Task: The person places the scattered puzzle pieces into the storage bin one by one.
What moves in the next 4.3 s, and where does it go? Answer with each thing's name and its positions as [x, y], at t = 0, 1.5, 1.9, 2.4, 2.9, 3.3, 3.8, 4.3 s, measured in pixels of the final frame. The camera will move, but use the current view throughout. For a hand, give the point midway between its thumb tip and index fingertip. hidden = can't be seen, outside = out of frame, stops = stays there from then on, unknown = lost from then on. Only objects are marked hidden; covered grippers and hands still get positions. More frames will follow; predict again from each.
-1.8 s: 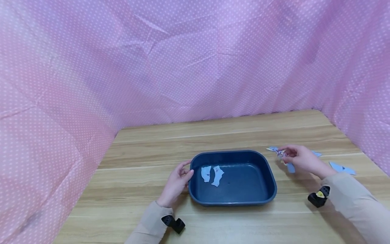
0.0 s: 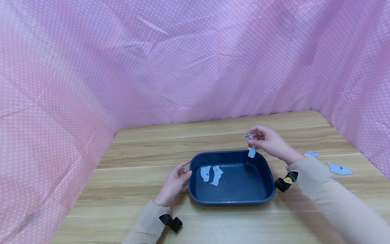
narrow light blue puzzle piece with red spot: [250, 146] [227, 165] [226, 170] [227, 173] stops
right hand: [248, 139] [222, 161] [222, 166] [222, 169] [224, 170] stops

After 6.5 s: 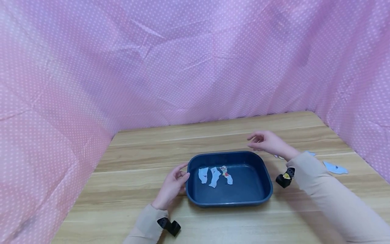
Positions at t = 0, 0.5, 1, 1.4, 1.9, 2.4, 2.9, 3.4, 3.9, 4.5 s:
right hand: [248, 143] [259, 146] [266, 151] [269, 155] [268, 156] [269, 156] [270, 155] [273, 153] [272, 150] [265, 153]

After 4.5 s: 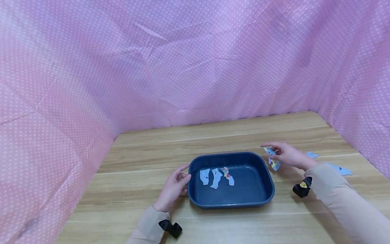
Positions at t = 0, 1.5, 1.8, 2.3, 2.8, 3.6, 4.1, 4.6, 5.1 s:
long blue puzzle piece with yellow and purple print: [272, 159] [254, 147] [247, 147] [237, 148] [232, 156] [239, 174] [241, 177] stops
right hand: [266, 153] [252, 139] [245, 139] [236, 140] [228, 148] [231, 169] [234, 172] stops

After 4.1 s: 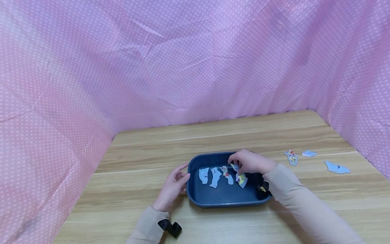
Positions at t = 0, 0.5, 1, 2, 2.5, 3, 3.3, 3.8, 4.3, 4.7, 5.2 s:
right hand: [232, 170] [233, 171] [234, 172] [229, 168] [228, 164] [236, 155] [244, 149] [260, 145] [278, 148] [286, 156] [288, 157]

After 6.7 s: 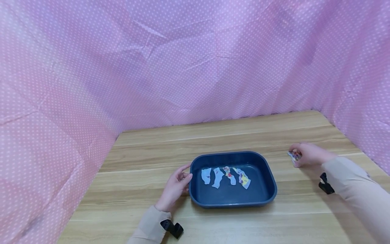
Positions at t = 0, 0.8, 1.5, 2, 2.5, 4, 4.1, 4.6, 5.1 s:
multicolored puzzle piece with red and yellow print: [295, 157] [296, 158] [296, 159] [290, 157] [281, 155] [247, 149] [242, 150] [222, 156] [209, 164]
right hand: [293, 161] [294, 158] [295, 157] [289, 155] [280, 153] [245, 145] [241, 146] [221, 151] [207, 159]

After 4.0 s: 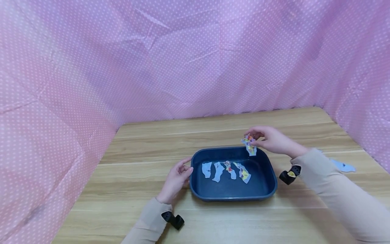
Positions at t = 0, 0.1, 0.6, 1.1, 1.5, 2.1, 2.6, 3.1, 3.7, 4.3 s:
multicolored puzzle piece with red and yellow print: [250, 144] [244, 146] [224, 151] [211, 159] [206, 166] [207, 180] [207, 185] [206, 186] stops
right hand: [247, 140] [243, 141] [223, 147] [209, 154] [204, 161] [203, 177] [202, 183] [202, 184] [203, 186] [200, 179]

